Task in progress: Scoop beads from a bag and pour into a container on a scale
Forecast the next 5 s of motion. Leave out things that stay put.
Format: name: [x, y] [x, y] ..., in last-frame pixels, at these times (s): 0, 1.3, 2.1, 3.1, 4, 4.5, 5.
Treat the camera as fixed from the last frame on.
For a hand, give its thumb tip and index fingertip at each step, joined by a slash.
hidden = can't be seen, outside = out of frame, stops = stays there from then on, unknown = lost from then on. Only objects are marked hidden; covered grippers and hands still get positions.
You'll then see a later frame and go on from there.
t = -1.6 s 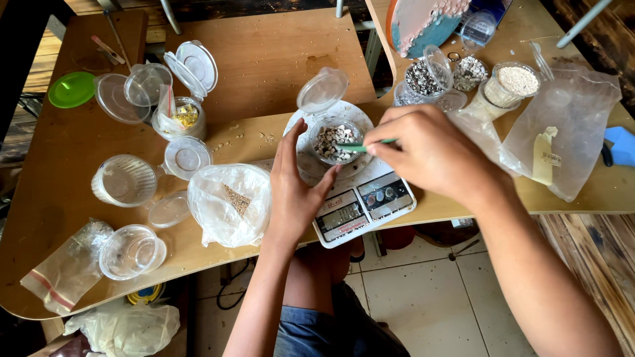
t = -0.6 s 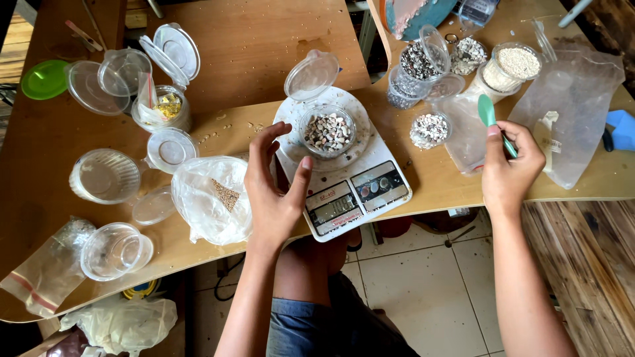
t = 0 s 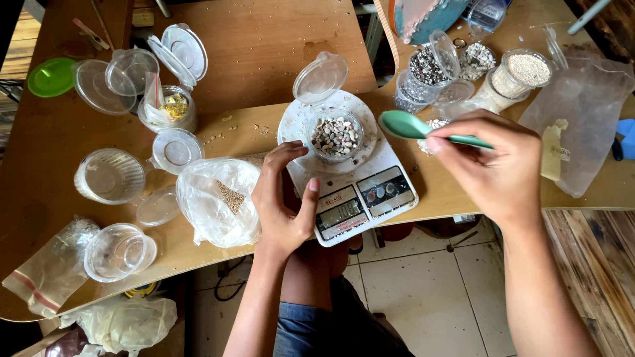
green plastic spoon: [427, 132] [357, 129] [481, 133] [472, 128] [339, 136] [344, 134] [347, 140]
right hand: [432, 137]/[434, 129] [362, 135]/[356, 135] [482, 141]/[481, 136] [471, 130]/[476, 131] [342, 128]/[339, 136] [342, 135]/[341, 148] [349, 141]/[341, 142]

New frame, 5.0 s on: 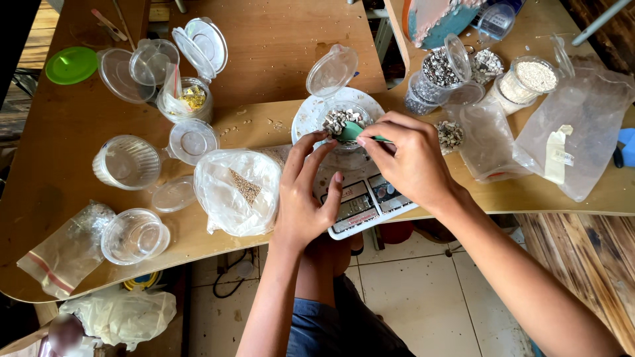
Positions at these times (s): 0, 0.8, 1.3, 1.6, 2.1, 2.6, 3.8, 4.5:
green plastic spoon: [364, 135] [382, 128] [388, 123] [389, 121] [483, 131] [486, 129] [363, 131] [391, 115]
right hand: [366, 136]/[359, 137] [386, 127]/[381, 129] [391, 123]/[389, 126] [391, 120]/[389, 124] [483, 135]/[484, 131] [487, 138]/[485, 131] [370, 127]/[362, 133] [394, 116]/[389, 119]

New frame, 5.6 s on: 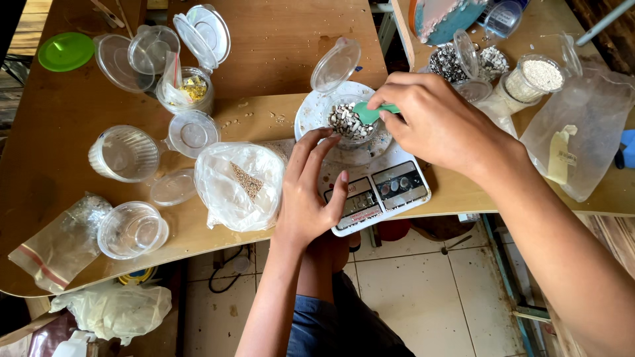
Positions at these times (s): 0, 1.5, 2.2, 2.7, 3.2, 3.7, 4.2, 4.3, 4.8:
green plastic spoon: [377, 109] [386, 109] [399, 98] [395, 99] [398, 99] [494, 113] [490, 126] [490, 126] [457, 122]
left hand: [341, 171]/[338, 140] [342, 173]/[338, 139] [338, 180]/[331, 155] [339, 179]/[333, 152] stops
right hand: [384, 112]/[373, 107] [391, 114]/[380, 106] [403, 103]/[394, 98] [398, 107]/[389, 95] [400, 107]/[391, 96] [495, 123]/[487, 113] [495, 131]/[490, 118] [497, 132]/[489, 121] [462, 130]/[453, 126]

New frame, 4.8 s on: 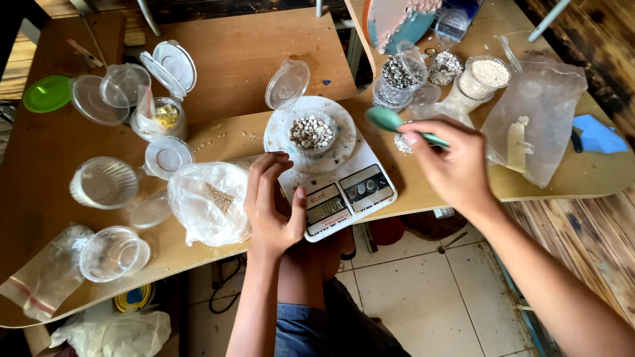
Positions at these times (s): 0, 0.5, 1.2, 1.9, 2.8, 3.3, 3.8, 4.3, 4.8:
green plastic spoon: [402, 127] [325, 141] [438, 110] [449, 141] [446, 134] [467, 130] [474, 131] [514, 137] [531, 139]
clear hinged-lid cup of pebbles: [313, 133] [313, 133] [313, 133] [313, 133] [313, 133] [313, 133] [311, 134] [422, 163] [466, 153]
left hand: [301, 188]/[291, 165] [296, 188]/[288, 164] [293, 189]/[289, 166] [309, 184]/[299, 160] [315, 183]/[303, 158] [311, 168]/[289, 146] [341, 150]/[293, 102] [440, 192]/[422, 128] [476, 173]/[466, 128]
right hand: [408, 133]/[398, 130] [333, 142]/[323, 142] [436, 122]/[430, 116] [457, 152]/[454, 144] [450, 145]/[446, 139] [472, 143]/[472, 131] [479, 142]/[480, 131] [517, 152]/[527, 142] [527, 160]/[541, 152]

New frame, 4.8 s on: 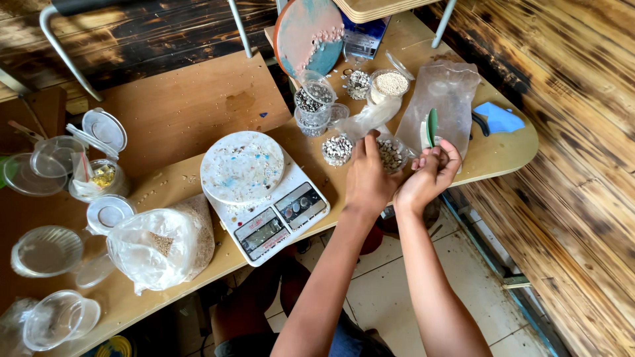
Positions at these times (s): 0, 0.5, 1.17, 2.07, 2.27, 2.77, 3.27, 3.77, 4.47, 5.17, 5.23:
green plastic spoon: [433, 134] [429, 135] [425, 135] hidden hidden [437, 131] [424, 129] [422, 129] [420, 133] [153, 248] [154, 251]
clear hinged-lid cup of pebbles: [387, 156] [380, 144] [369, 144] stops
small clear plastic cup: [60, 319] [60, 319] [60, 319] [60, 319] [60, 319] [65, 310] [184, 216] [240, 158] [234, 161] stops
left hand: [397, 172]/[377, 135] [398, 165]/[371, 126] [390, 167]/[370, 126] [291, 229]/[284, 206] [103, 295]/[37, 296] [94, 300]/[44, 286] [208, 227]/[155, 192] [255, 177]/[232, 134] [126, 252]/[95, 265] [137, 253]/[124, 247] [136, 253]/[123, 247]
right hand: [435, 152]/[443, 143] [430, 153]/[441, 143] [426, 164]/[433, 146] unknown

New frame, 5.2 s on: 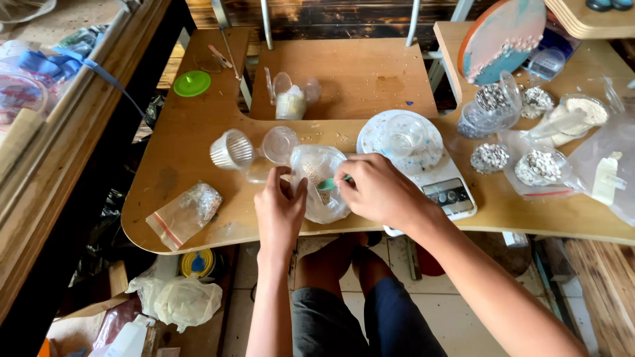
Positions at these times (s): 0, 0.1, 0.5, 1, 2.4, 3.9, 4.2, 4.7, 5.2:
green plastic spoon: [335, 182] [335, 186] [339, 189] [332, 197] [338, 188] [410, 151] [430, 134] [421, 137] [418, 135]
left hand: [303, 183]/[293, 174] [302, 183]/[292, 174] [299, 182]/[294, 173] [304, 189]/[300, 179] stops
right hand: [342, 179]/[341, 190] [342, 179]/[341, 191] [347, 179]/[358, 198] [341, 196]/[341, 206] [342, 191]/[334, 192] [416, 155]/[409, 153] [438, 135]/[432, 134] [429, 138]/[420, 139] [433, 136]/[424, 137]

